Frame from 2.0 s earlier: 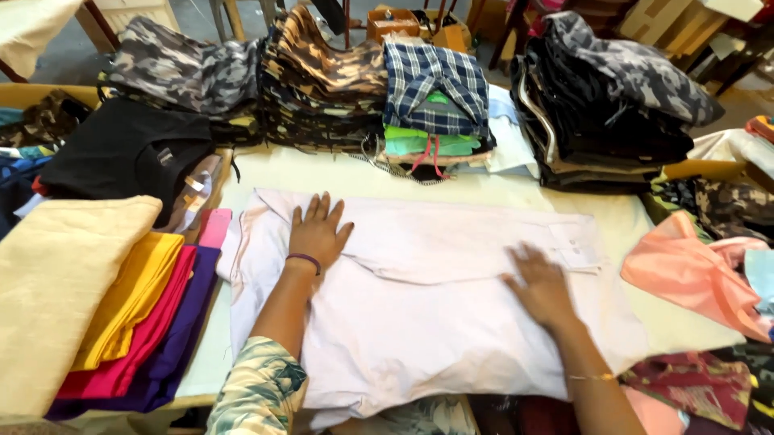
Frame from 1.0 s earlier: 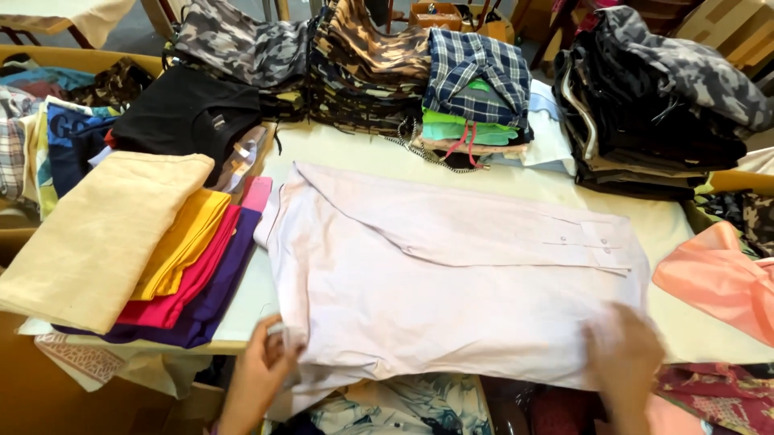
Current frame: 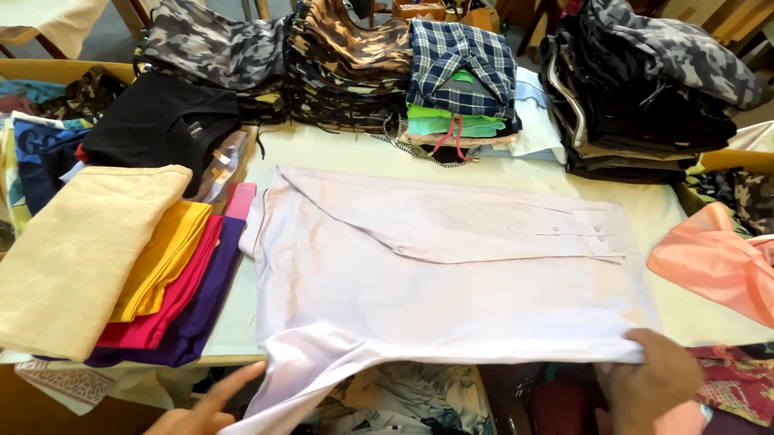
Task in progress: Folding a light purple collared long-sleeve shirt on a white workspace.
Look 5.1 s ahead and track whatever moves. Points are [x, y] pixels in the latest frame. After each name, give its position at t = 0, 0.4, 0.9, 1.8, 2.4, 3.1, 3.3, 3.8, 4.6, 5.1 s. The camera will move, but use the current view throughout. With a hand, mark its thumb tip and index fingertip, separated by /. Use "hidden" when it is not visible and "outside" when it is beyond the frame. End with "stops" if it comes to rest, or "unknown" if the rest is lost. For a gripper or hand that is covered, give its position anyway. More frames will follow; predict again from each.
light purple collared long-sleeve shirt: [447, 272] [424, 239] [448, 231] [443, 234] stops
left hand: [228, 429]/[246, 370] [243, 184]/[231, 135] [315, 241]/[284, 195] [303, 183]/[302, 186] [287, 181]/[282, 173] [270, 217]/[247, 197] [268, 230]/[255, 221] [235, 100]/[173, 44] [258, 203]/[259, 217] [306, 177]/[300, 166]
right hand: [627, 343]/[624, 336] [683, 245]/[675, 239] [583, 221]/[596, 208] [579, 225]/[589, 216] stops

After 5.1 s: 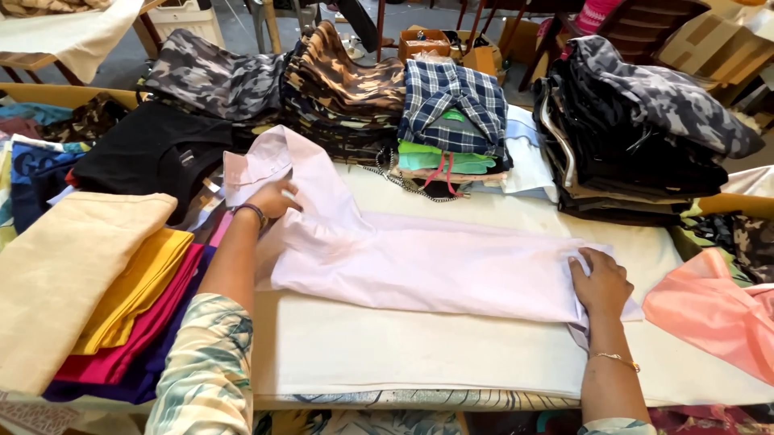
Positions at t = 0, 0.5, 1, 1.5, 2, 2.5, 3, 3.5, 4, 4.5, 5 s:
light purple collared long-sleeve shirt: [429, 263] [431, 266] [420, 264] [423, 260] [422, 271] [422, 270] [424, 273] [421, 272] [416, 271] [432, 272] [433, 276]
left hand: [299, 204]/[294, 192] [269, 244]/[252, 224] [279, 304]/[289, 261] [248, 289]/[268, 259] [298, 300]/[303, 262] [396, 325]/[404, 284] [393, 324]/[402, 285] [378, 324]/[388, 279] [299, 298]/[297, 272] [410, 297]/[412, 258] [434, 318]/[442, 274]
right hand: [572, 261]/[582, 252] [573, 264]/[581, 254] [601, 334]/[645, 304] [678, 283]/[679, 267] [647, 298]/[651, 286] [563, 252]/[569, 248] [600, 248]/[602, 242] [598, 267]/[614, 244] [586, 271]/[598, 250] [532, 276]/[543, 256] [594, 285]/[614, 271]

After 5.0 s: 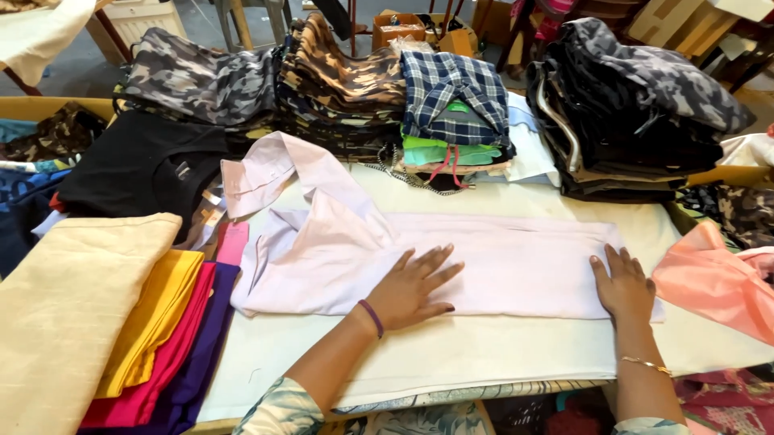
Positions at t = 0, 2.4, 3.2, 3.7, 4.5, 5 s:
left hand: [448, 306]/[452, 262] [429, 274]/[427, 244] [429, 286]/[421, 243] [429, 282]/[427, 243] [428, 288]/[425, 252] [356, 298]/[351, 285]

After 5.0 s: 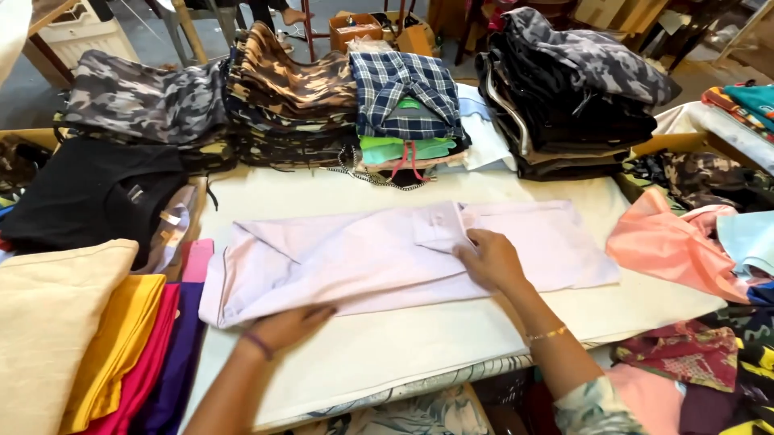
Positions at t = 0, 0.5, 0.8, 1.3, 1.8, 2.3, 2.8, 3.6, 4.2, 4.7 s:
light purple collared long-sleeve shirt: [405, 257] [413, 255] [416, 253] [409, 250] [413, 246] [411, 250] [413, 249] [336, 260] [343, 264] [333, 266]
left hand: [333, 314]/[328, 301] [258, 294]/[255, 281] [264, 304]/[261, 281] [357, 307]/[365, 267] [377, 290]/[391, 259] [361, 283]/[390, 257] [402, 289]/[407, 267] [254, 228]/[282, 223] [317, 240]/[296, 209] [345, 245]/[324, 218]
right hand: [458, 250]/[468, 226] [559, 238]/[596, 223] [527, 266]/[541, 243] [392, 350]/[373, 314] [444, 330]/[433, 297] [425, 353]/[407, 312] [478, 268]/[479, 247] [356, 295]/[347, 254] [410, 235]/[412, 209] [425, 308]/[391, 250]

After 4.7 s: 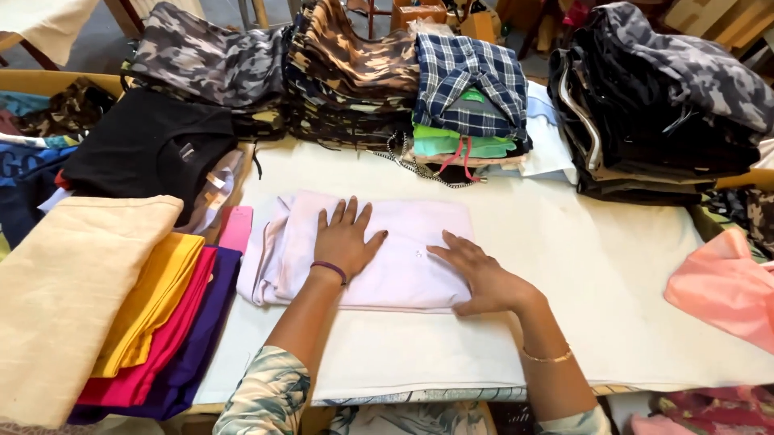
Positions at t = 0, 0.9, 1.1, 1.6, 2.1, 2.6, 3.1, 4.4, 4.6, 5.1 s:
light purple collared long-sleeve shirt: [369, 254] [379, 257] [377, 257] [327, 249] [337, 251] [341, 249] [365, 223] [367, 255] stops
left hand: [384, 234]/[366, 204] [379, 236]/[374, 215] [397, 247]/[397, 223] [372, 291]/[371, 262] [356, 284]/[350, 250] [357, 336]/[345, 257] [336, 252]/[338, 239] [323, 216]/[301, 193] [355, 223]/[346, 193] [343, 222]/[319, 196]
right hand: [457, 313]/[432, 248] [458, 243]/[460, 207] [459, 224]/[457, 181] [332, 208]/[342, 163] [352, 264]/[342, 227] [383, 234]/[397, 203] [402, 222]/[416, 169] [409, 210]/[423, 190] [393, 212]/[400, 183] [391, 220]/[405, 193]

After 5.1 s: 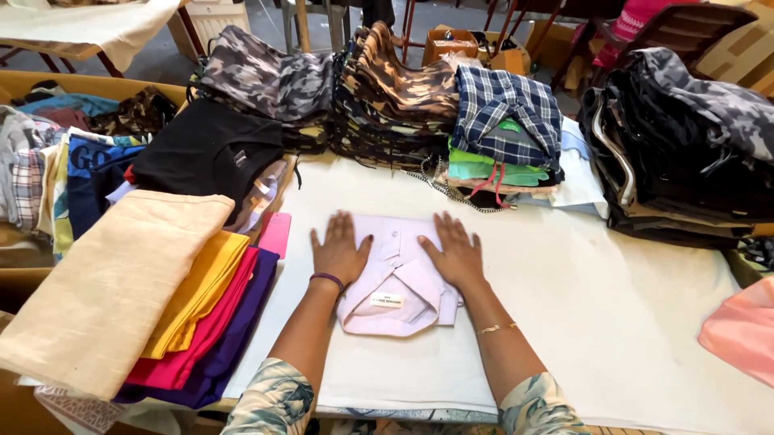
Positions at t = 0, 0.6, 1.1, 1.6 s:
light purple collared long-sleeve shirt: [393, 272] [392, 274] [397, 271] [212, 100]
left hand: [371, 238]/[350, 211] [379, 243]/[356, 217] [378, 251]/[377, 242] [207, 120]/[183, 98]
right hand: [419, 240]/[433, 214] [421, 239]/[434, 215] [438, 227]/[445, 221] [441, 230]/[445, 226]

